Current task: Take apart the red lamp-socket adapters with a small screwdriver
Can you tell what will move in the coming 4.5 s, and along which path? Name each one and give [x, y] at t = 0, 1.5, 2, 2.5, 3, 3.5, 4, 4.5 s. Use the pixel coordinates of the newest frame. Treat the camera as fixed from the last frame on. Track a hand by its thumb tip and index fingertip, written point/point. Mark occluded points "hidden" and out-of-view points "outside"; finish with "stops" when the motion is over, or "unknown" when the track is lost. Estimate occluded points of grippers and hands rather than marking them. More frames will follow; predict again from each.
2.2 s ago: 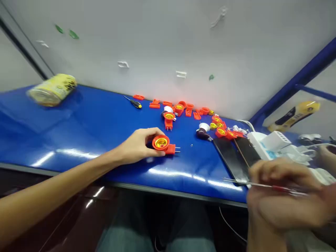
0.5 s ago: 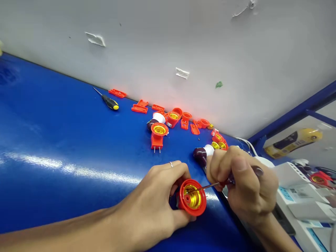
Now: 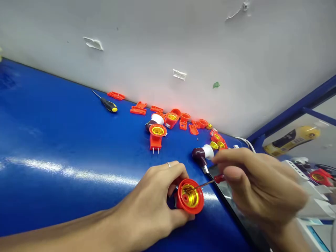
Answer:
red-handled screwdriver: [216, 180] [230, 182] [238, 171] [244, 178] [251, 187] [224, 188] [228, 197] [248, 172]
red lamp socket cup with brass thread: [190, 196] [198, 194] [179, 167] [179, 165] [190, 181] [190, 185] [189, 183] [178, 170]
red two-pin adapter plug body: hidden [195, 210] [180, 195] [177, 195] [194, 209] stops
left hand: [189, 212]/[183, 197] [192, 204]/[194, 192] [177, 176]/[179, 168] [173, 174]/[179, 165] [186, 186]/[188, 176] [187, 190]/[190, 182] [184, 190]/[183, 180] [175, 178]/[175, 169]
right hand: [220, 159]/[215, 163] [239, 173]/[228, 163] [243, 154]/[232, 147] [186, 209]/[193, 201] [250, 175]/[250, 164] [224, 189]/[231, 181] [218, 205]/[230, 213] [243, 170]/[252, 160]

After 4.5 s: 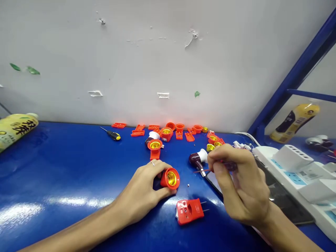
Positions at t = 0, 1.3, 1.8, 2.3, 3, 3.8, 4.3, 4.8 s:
red-handled screwdriver: [214, 169] hidden hidden [199, 193] [205, 196] [210, 171] [205, 168] [202, 159]
red lamp socket cup with brass thread: [171, 178] [169, 176] [168, 181] [167, 184] stops
red two-pin adapter plug body: [190, 211] [190, 211] [190, 211] [185, 209] [185, 202] [158, 157] [159, 159] [158, 160]
left hand: [175, 187]/[174, 178] [174, 182]/[177, 178] [181, 215]/[184, 196] [178, 215]/[178, 211] [182, 210]/[182, 201] [156, 155]/[164, 166] [157, 157]/[163, 169] [156, 155]/[167, 155]
right hand: [216, 168]/[210, 159] [240, 185]/[242, 177] [253, 128]/[249, 147] [199, 166]/[199, 187] [210, 172]/[204, 193] [241, 174]/[219, 172] [224, 165]/[208, 170] [216, 152]/[203, 159]

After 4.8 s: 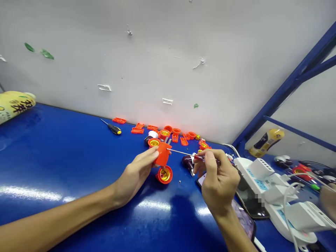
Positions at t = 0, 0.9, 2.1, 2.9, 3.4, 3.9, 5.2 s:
red two-pin adapter plug body: [162, 154] [158, 164] [160, 158] [160, 155] [161, 153] [162, 154] [161, 151]
left hand: [162, 150]/[168, 152] [164, 159]/[158, 175] [166, 153]/[155, 168] [162, 151]/[155, 167] [162, 151]/[156, 165] stops
right hand: [208, 153]/[198, 157] [202, 153]/[200, 152] [202, 149]/[188, 152] [199, 152]/[197, 145] [199, 156]/[199, 149] [207, 149]/[202, 143] [204, 152]/[203, 142]

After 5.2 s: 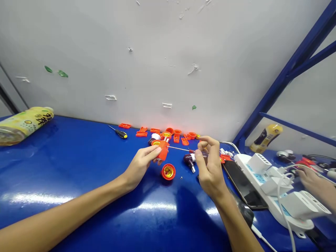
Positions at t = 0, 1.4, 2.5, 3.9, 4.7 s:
red-handled screwdriver: [192, 151] [204, 194] [202, 200] [207, 205] [208, 205]
red two-pin adapter plug body: [162, 150] [172, 175] [174, 178] [178, 183] [177, 178]
left hand: [164, 148]/[159, 161] [173, 171]/[170, 182] [175, 180]/[173, 186] [179, 186]/[180, 187] [177, 179]/[176, 182]
right hand: [199, 149]/[199, 140] [216, 197]/[214, 185] [206, 202]/[202, 191] [203, 205]/[205, 211] [214, 197]/[212, 176]

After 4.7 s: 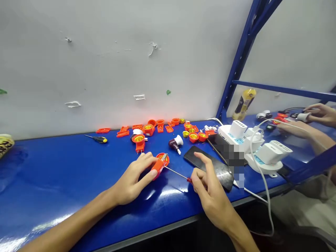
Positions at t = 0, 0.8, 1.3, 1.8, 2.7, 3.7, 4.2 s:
red two-pin adapter plug body: [158, 167] [153, 176] [155, 175] [159, 172] [160, 171] [161, 174] [158, 171]
left hand: [157, 168]/[160, 170] [151, 179]/[161, 171] [154, 178]/[165, 170] [159, 168]/[158, 179] [164, 170]/[159, 182] [163, 173]/[160, 182] [160, 168]/[157, 178]

